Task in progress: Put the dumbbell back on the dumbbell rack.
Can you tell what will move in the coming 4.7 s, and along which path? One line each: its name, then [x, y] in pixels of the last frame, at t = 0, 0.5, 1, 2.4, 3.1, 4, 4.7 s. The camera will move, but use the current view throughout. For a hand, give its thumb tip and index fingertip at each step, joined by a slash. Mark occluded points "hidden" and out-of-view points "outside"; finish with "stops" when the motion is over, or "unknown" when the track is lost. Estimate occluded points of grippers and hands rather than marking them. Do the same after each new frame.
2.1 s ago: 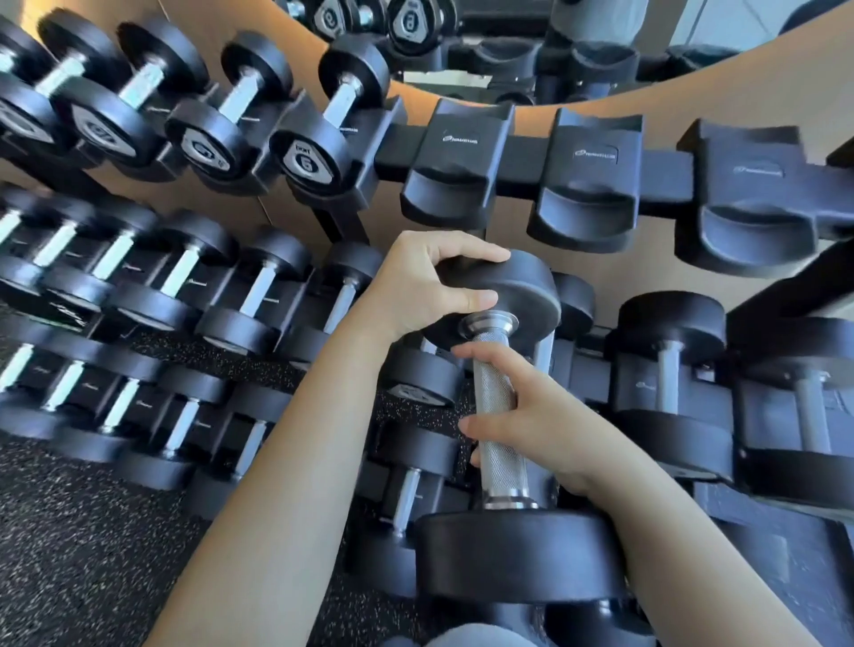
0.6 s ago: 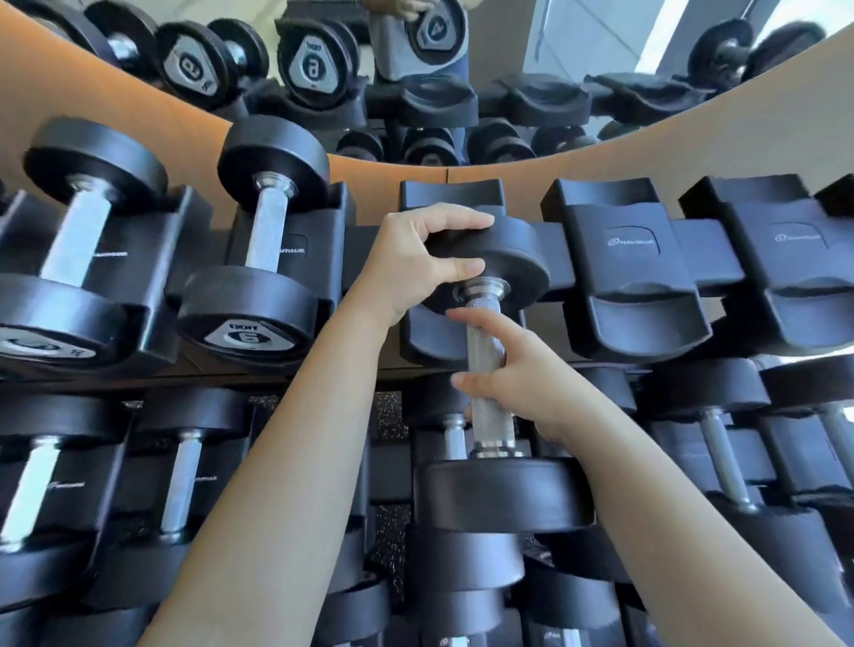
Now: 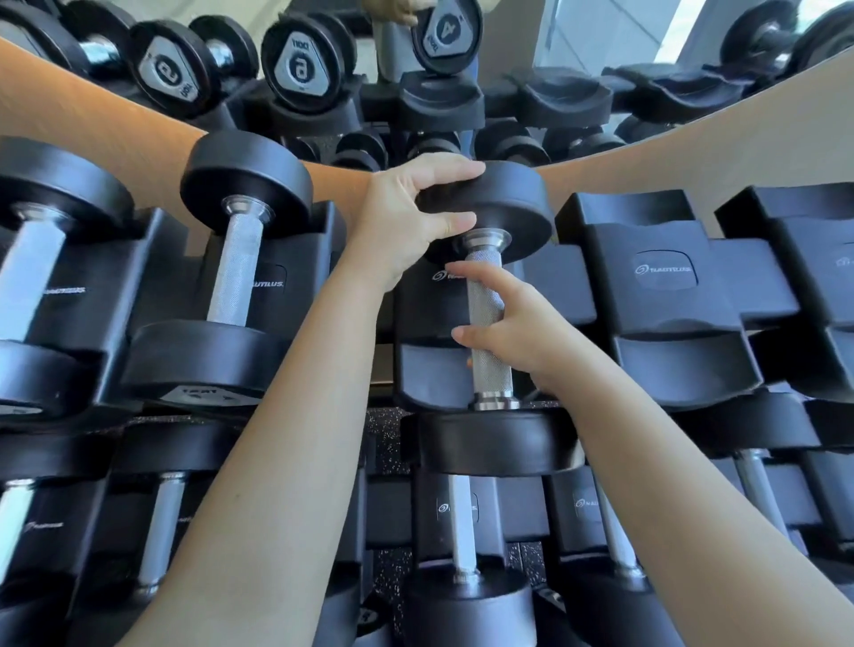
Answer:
black 4 kg dumbbell with steel handle: [488, 323] [481, 284] [463, 263] [466, 276] [468, 268] [476, 273] [469, 267]
left hand: [474, 223]/[481, 165] [475, 192]/[484, 134] [438, 187]/[439, 139] [451, 368]/[449, 306] [454, 349]/[470, 294] [451, 373]/[442, 304] [475, 353]/[480, 288]
right hand: [448, 328]/[437, 259] [445, 289]/[441, 226] [434, 267]/[427, 219] [488, 364]/[485, 297] [497, 361]/[504, 307] [510, 358]/[496, 298] [525, 372]/[529, 322]

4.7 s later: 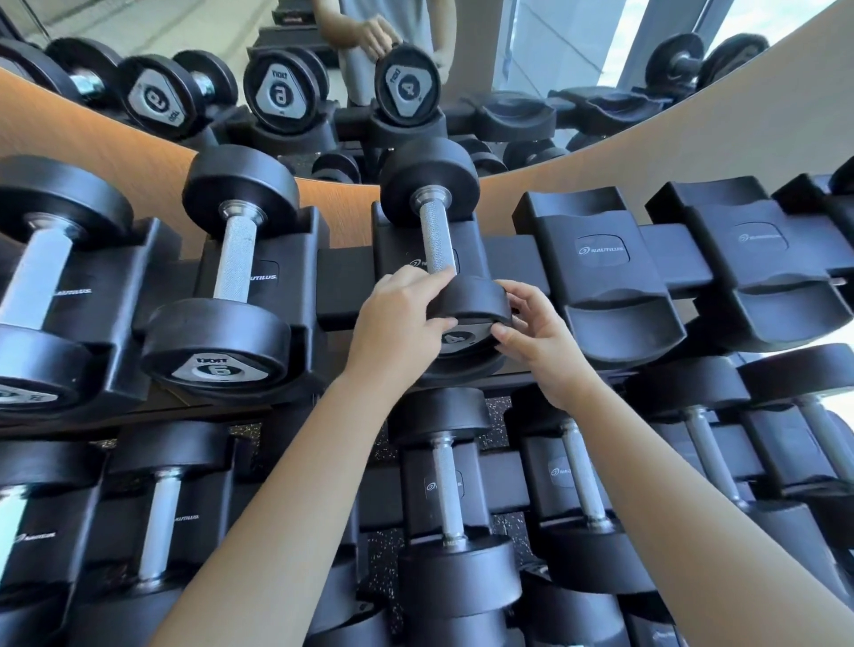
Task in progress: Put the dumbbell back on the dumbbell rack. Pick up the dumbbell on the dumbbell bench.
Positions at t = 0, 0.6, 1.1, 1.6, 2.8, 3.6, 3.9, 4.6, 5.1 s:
black 4 kg dumbbell with steel handle: [438, 240] [430, 243] [437, 242] [434, 244] [434, 252] [431, 269] [431, 269] hidden hidden
left hand: [448, 314]/[448, 260] [419, 334]/[404, 279] [436, 312]/[435, 252] [419, 329]/[410, 267] [428, 328]/[415, 264] [402, 563]/[391, 511] outside outside unknown
right hand: [491, 332]/[490, 289] [445, 317]/[434, 272] [465, 323]/[473, 281] [450, 320]/[452, 268] [469, 321]/[473, 271] [478, 544]/[472, 487] outside/[420, 595] outside unknown

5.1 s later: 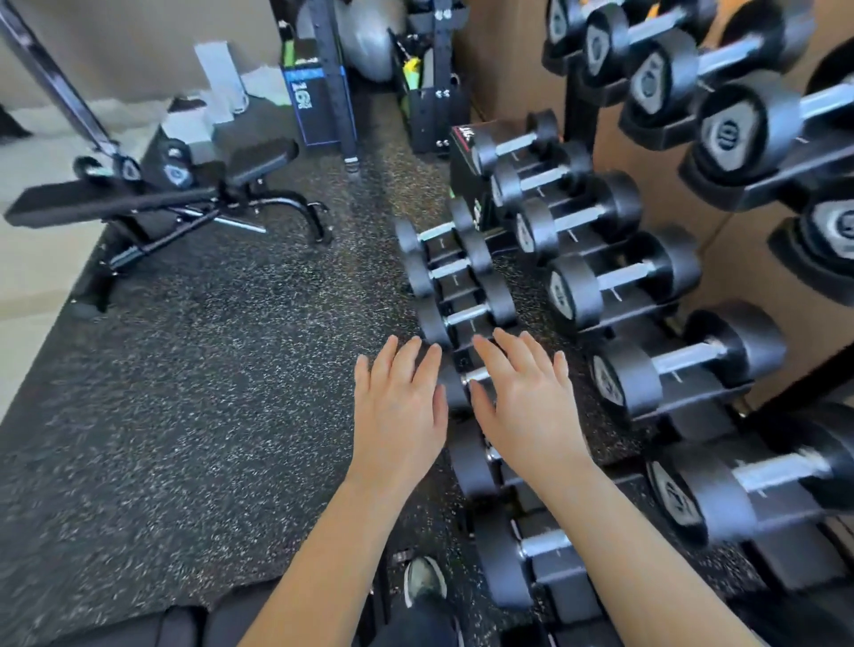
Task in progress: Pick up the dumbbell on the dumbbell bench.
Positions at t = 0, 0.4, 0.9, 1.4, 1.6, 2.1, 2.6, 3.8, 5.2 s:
left hand: [435, 392]/[430, 352] [360, 306]/[351, 272] [304, 254]/[291, 227] [257, 159]/[243, 136] [242, 149]/[226, 128] [209, 145]/[194, 126] [149, 110]/[134, 96] [128, 86]/[115, 79] [181, 160]/[170, 166]
right hand: [477, 394]/[484, 347] [394, 301]/[395, 262] [325, 231]/[326, 205] [277, 139]/[273, 116] [263, 132]/[258, 110] [224, 122]/[218, 105] [156, 86]/[150, 73] [139, 71]/[129, 61] [181, 163]/[172, 167]

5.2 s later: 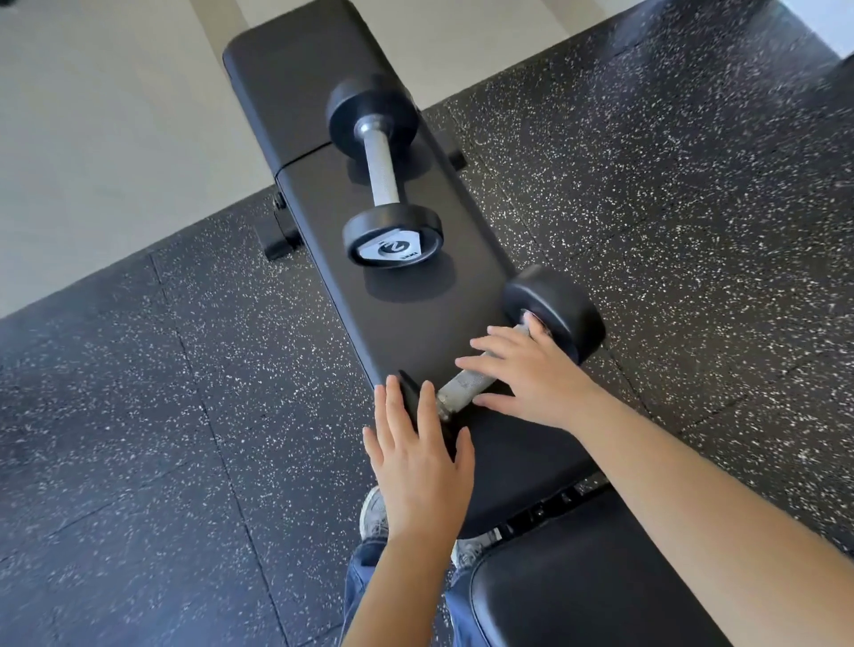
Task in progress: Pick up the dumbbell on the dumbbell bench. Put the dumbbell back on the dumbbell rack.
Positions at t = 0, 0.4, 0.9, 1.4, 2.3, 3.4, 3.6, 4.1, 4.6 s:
black 4 kg dumbbell with steel handle: [486, 370] [487, 373] [494, 398] [491, 414] [454, 587] hidden hidden hidden hidden
left hand: [463, 433]/[428, 393] [465, 436]/[427, 385] [428, 415]/[414, 356] [429, 438]/[415, 379] [341, 537]/[319, 451] unknown
right hand: [476, 398]/[461, 361] [475, 413]/[478, 386] [451, 403]/[465, 380] [452, 423]/[452, 400] [392, 580]/[401, 552] unknown

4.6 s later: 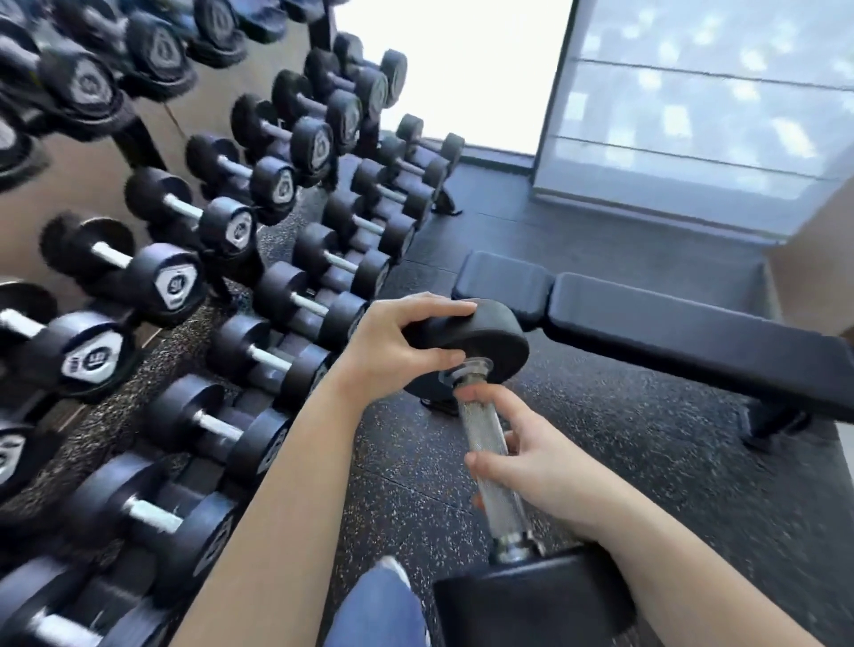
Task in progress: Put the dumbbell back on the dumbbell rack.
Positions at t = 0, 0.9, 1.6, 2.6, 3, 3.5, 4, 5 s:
black 4 kg dumbbell with steel handle: [492, 464] [360, 161] [389, 87] [384, 35] [394, 19] [385, 1] [375, 11] [341, 16]
left hand: [463, 357]/[473, 302] [358, 112]/[365, 87] [388, 51]/[395, 33] [381, 13]/outside [381, 1]/outside outside outside [316, 4]/outside
right hand: [462, 458]/[447, 396] [350, 163]/[343, 127] [383, 92]/[378, 65] [377, 42]/[371, 18] [387, 26]/[376, 6] [380, 14]/outside [369, 24]/[351, 1] [336, 31]/[322, 14]

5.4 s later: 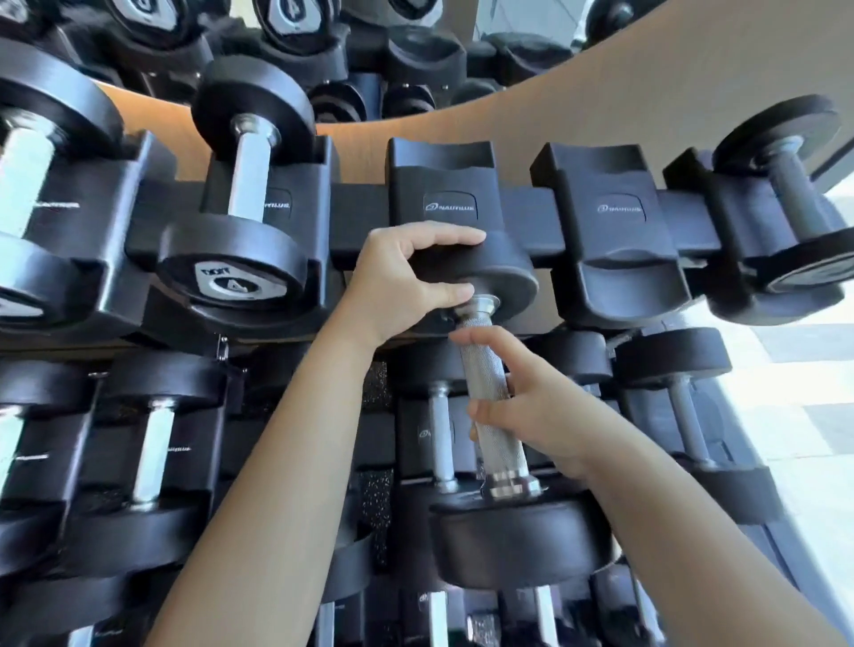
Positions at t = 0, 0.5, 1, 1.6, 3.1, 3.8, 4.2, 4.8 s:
black 4 kg dumbbell with steel handle: [492, 403] [467, 229] [458, 195] stops
left hand: [473, 292]/[483, 233] [460, 138]/[466, 83] [450, 113]/[456, 65] [445, 181]/[444, 132] [418, 275]/[411, 222] [451, 272]/[437, 218] [422, 265]/[416, 223] [433, 283]/[426, 235]
right hand: [463, 403]/[442, 340] [445, 234]/[433, 179] [440, 198]/[428, 151] [445, 206]/[435, 190] [473, 263]/[475, 207] [496, 281]/[513, 227] [486, 268]/[496, 226] [497, 286]/[515, 242]

